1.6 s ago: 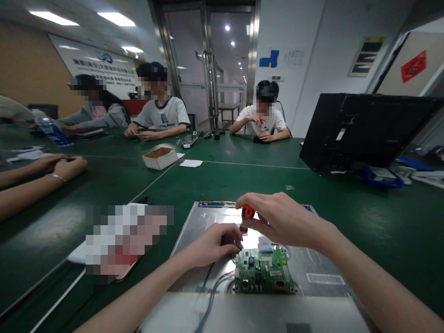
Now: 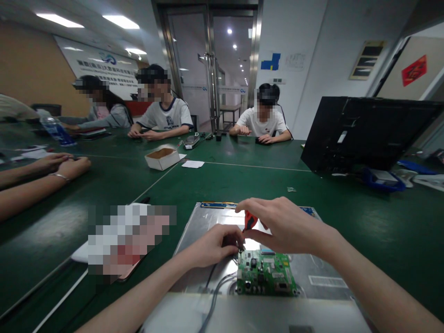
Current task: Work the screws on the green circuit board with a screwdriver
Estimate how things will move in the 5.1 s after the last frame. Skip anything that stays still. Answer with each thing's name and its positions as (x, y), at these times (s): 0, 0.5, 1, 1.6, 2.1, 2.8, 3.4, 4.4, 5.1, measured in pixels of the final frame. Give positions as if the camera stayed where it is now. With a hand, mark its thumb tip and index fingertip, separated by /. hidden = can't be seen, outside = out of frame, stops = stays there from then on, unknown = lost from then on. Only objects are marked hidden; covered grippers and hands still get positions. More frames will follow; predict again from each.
right hand: (248, 233)/(237, 216) (248, 231)/(238, 216) (252, 229)/(239, 213) (254, 230)/(240, 216) (255, 232)/(241, 217) (254, 230)/(241, 217) (253, 231)/(241, 217) (254, 232)/(244, 222) (252, 229)/(246, 220)

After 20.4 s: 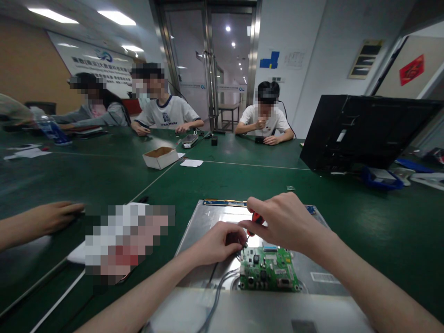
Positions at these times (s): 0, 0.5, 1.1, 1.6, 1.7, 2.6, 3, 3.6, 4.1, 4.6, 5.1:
right hand: (245, 223)/(254, 218) (249, 229)/(248, 224) (252, 227)/(250, 221) (255, 227)/(249, 219) (254, 230)/(247, 220) (246, 226)/(254, 224) (254, 227)/(246, 222) (252, 227)/(246, 220) (249, 226)/(249, 218) (251, 229)/(247, 224) (249, 231)/(245, 222)

